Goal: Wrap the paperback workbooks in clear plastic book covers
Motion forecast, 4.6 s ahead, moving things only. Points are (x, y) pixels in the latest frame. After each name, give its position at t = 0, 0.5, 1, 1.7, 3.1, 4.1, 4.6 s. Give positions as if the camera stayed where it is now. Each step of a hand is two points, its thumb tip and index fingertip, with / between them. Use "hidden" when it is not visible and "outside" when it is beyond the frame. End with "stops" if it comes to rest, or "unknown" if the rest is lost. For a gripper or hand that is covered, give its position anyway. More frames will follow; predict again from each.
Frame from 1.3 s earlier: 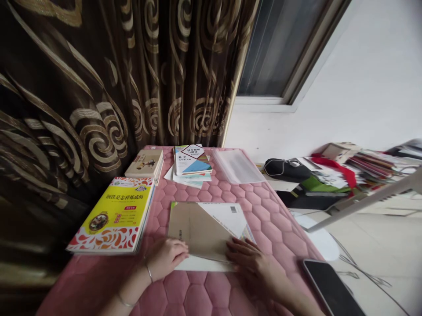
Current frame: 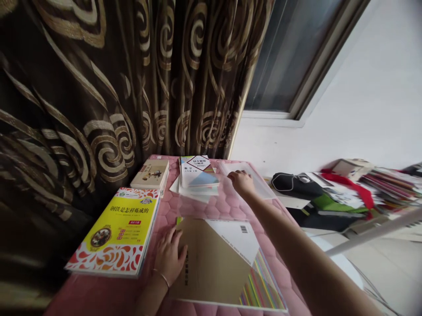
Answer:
tan and white paperback workbook: (221, 263) (216, 260) (220, 263) (216, 259) (221, 260) (219, 254) (215, 262)
clear plastic book cover: (214, 198) (209, 200) (211, 200) (221, 209) stops
left hand: (181, 244)/(182, 232) (182, 245)/(182, 231) (182, 245)/(183, 230) (183, 258)/(190, 249) (185, 242)/(185, 251) (234, 308)/(230, 276) outside/(232, 306)
right hand: (230, 175)/(228, 177) (221, 174)/(220, 175) (221, 194)/(217, 186) (252, 312)/(240, 265) (257, 262)/(250, 263) (225, 230)/(210, 222) (211, 244)/(207, 223)

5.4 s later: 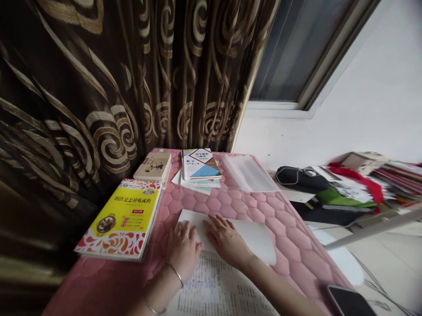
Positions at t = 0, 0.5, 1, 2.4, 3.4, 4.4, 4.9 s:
clear plastic book cover: (216, 204) (216, 202) hidden (213, 197) stops
left hand: (196, 242)/(195, 228) (181, 209)/(182, 211) unknown
right hand: (210, 233)/(204, 222) (192, 241)/(193, 222) (187, 240)/(191, 217) (183, 240)/(186, 216) (253, 224)/(250, 222) (250, 219)/(250, 222) (249, 218)/(255, 229)

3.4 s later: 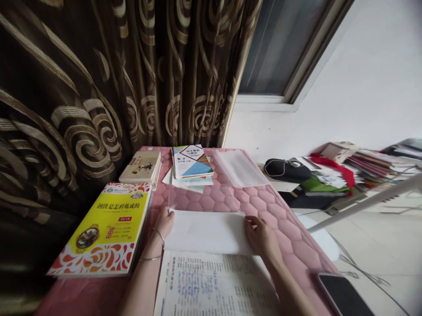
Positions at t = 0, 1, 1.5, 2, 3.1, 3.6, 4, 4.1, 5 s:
left hand: (171, 212)/(172, 213) (169, 211)/(170, 215) (169, 214)/(171, 213) (171, 214)/(171, 214) (173, 208)/(171, 208) (177, 211)/(172, 204) (177, 211)/(172, 205) (177, 212)/(172, 206) (171, 219)/(170, 215)
right hand: (247, 220)/(243, 218) (243, 215)/(244, 218) (243, 215)/(249, 226) (242, 217)/(248, 225) (251, 215)/(261, 222) (250, 216)/(257, 222) (251, 218)/(260, 224) (249, 221)/(256, 226) (244, 219)/(247, 221)

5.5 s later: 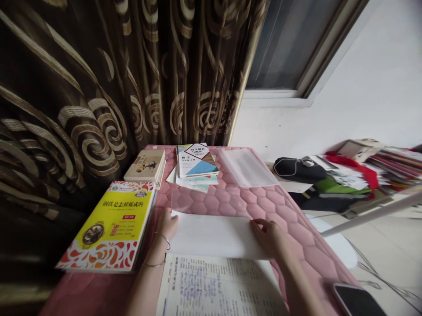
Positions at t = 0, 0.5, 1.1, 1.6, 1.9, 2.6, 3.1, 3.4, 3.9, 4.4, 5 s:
clear plastic book cover: (210, 202) (210, 202) (209, 201) (209, 202) (209, 201) (211, 190) (215, 189) stops
left hand: (174, 216)/(174, 213) (173, 217)/(173, 213) (173, 215)/(173, 211) (174, 218)/(173, 213) (174, 217)/(173, 214) (175, 207)/(174, 210) (175, 207)/(175, 207) stops
right hand: (254, 221)/(251, 224) (255, 226)/(252, 225) (249, 221)/(244, 222) (253, 222)/(250, 221) (252, 223)/(249, 223) (251, 215)/(252, 210) (257, 213)/(259, 220) (254, 214)/(260, 220) (254, 209)/(254, 216) (263, 215)/(266, 221) (257, 215)/(258, 214)

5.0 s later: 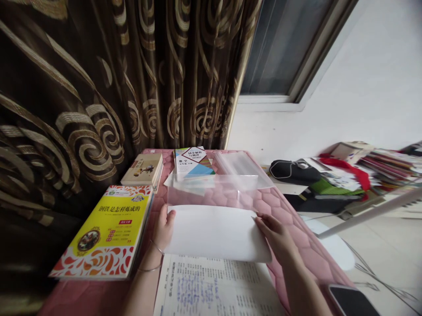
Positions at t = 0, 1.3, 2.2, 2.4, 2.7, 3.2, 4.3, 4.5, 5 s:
left hand: (174, 210)/(173, 208) (175, 209)/(174, 210) (176, 211)/(171, 216) (177, 212)/(176, 214) (177, 213)/(176, 216) (176, 211)/(175, 215) (177, 215)/(175, 219) stops
right hand: (253, 218)/(254, 216) (253, 220)/(257, 227) (251, 217)/(257, 228) (251, 217)/(254, 227) (254, 219)/(258, 231) (255, 221)/(259, 233) (256, 220)/(255, 225) (255, 220)/(256, 226) (254, 222)/(256, 233)

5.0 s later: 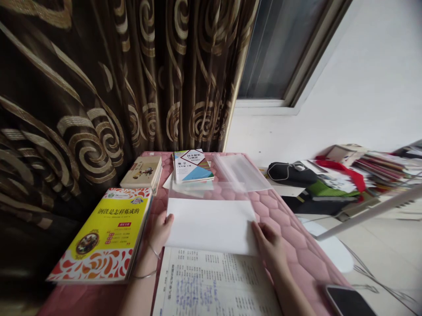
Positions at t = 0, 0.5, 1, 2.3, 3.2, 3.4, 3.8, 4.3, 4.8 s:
tan and white paperback workbook: (212, 252) (212, 251) (211, 251) (213, 247) (211, 244) (212, 244) (211, 242) stops

